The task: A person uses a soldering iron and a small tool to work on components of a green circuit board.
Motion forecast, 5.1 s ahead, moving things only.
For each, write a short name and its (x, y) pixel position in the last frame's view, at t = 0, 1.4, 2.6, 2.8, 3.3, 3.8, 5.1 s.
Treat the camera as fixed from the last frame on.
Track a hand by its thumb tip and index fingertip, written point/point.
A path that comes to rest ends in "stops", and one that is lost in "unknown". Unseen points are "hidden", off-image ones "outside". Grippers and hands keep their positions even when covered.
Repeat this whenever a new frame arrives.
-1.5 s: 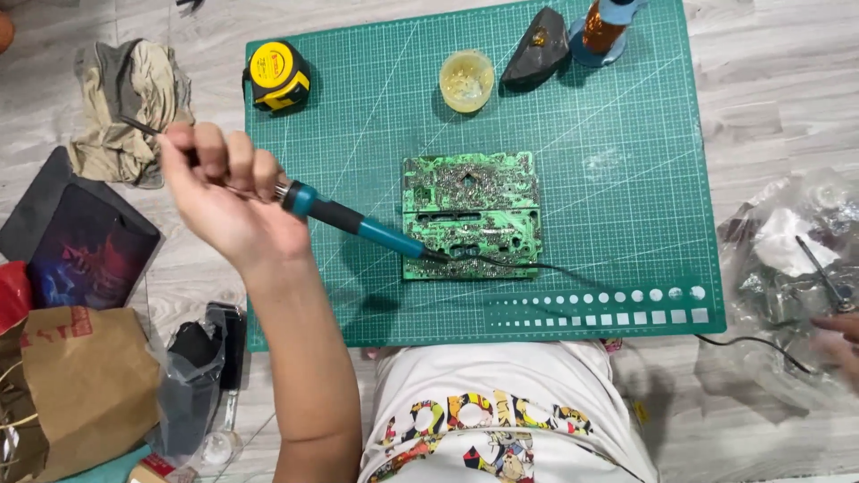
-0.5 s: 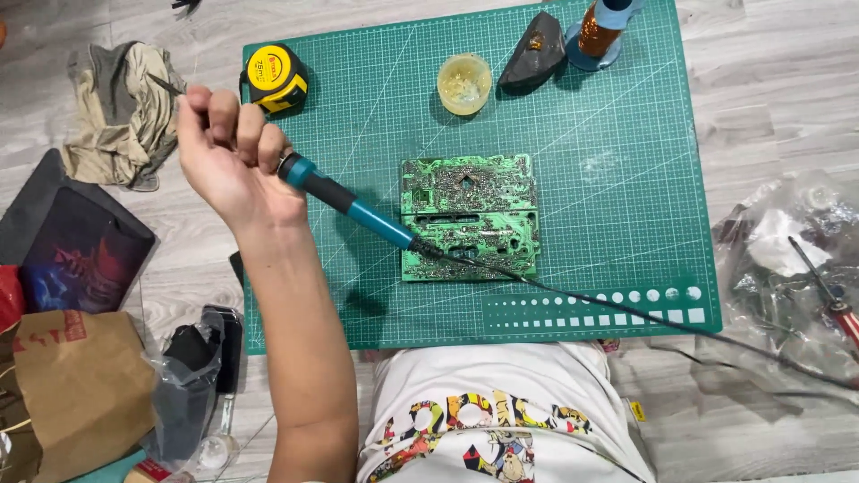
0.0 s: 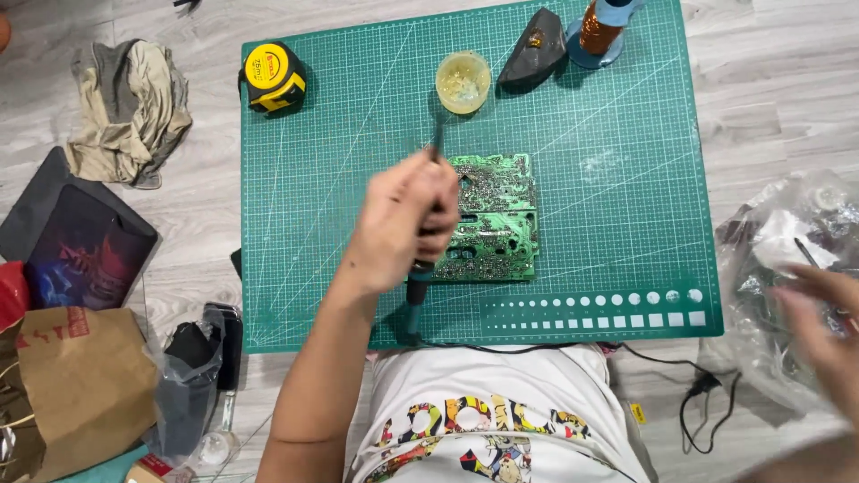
teal and black soldering iron: (427, 241) (426, 310) (439, 269) (440, 269) (445, 270) (446, 276) (441, 284)
left hand: (438, 173)/(441, 204) (511, 296)/(494, 306) (484, 255)/(481, 236) (483, 254)/(479, 227) (483, 259)/(484, 239) (484, 259)/(489, 239) (465, 240)/(476, 226)
right hand: (738, 297)/(742, 259) (514, 269)/(510, 260) (531, 267)/(519, 258) (536, 267)/(510, 247) (539, 259)/(509, 245) (535, 255)/(508, 246) (513, 237)/(489, 232)

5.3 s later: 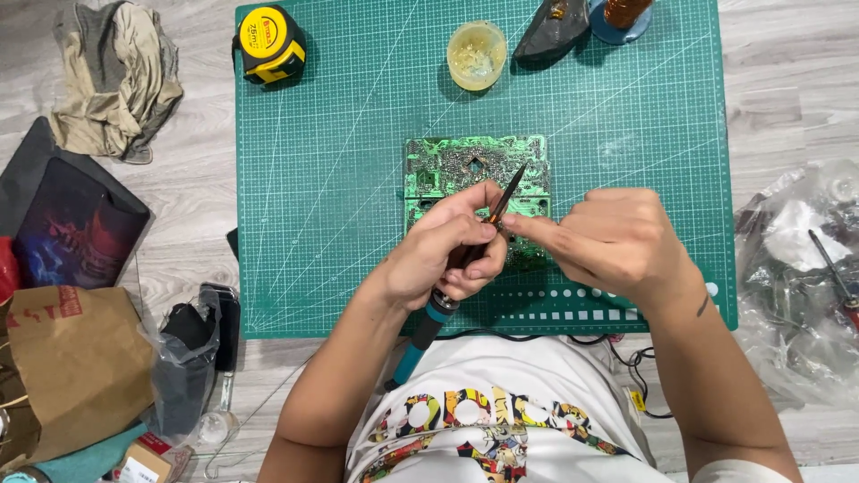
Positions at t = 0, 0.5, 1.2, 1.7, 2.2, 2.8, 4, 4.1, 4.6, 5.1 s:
left hand: (490, 230)/(496, 211) (496, 233)/(500, 222) (494, 237)/(501, 205) (497, 241)/(505, 216) (490, 235)/(505, 217) (485, 230)/(507, 221) (487, 234)/(505, 217) (487, 235)/(504, 219) (495, 248)/(509, 221) (493, 232)/(504, 222)
right hand: (538, 225)/(509, 221) (545, 226)/(519, 218) (549, 215)/(528, 218) (546, 225)/(528, 227) (540, 217)/(515, 228) (541, 215)/(516, 225) (540, 213)/(512, 227) (539, 213)/(512, 227) (541, 212)/(510, 221) (545, 200)/(517, 213)

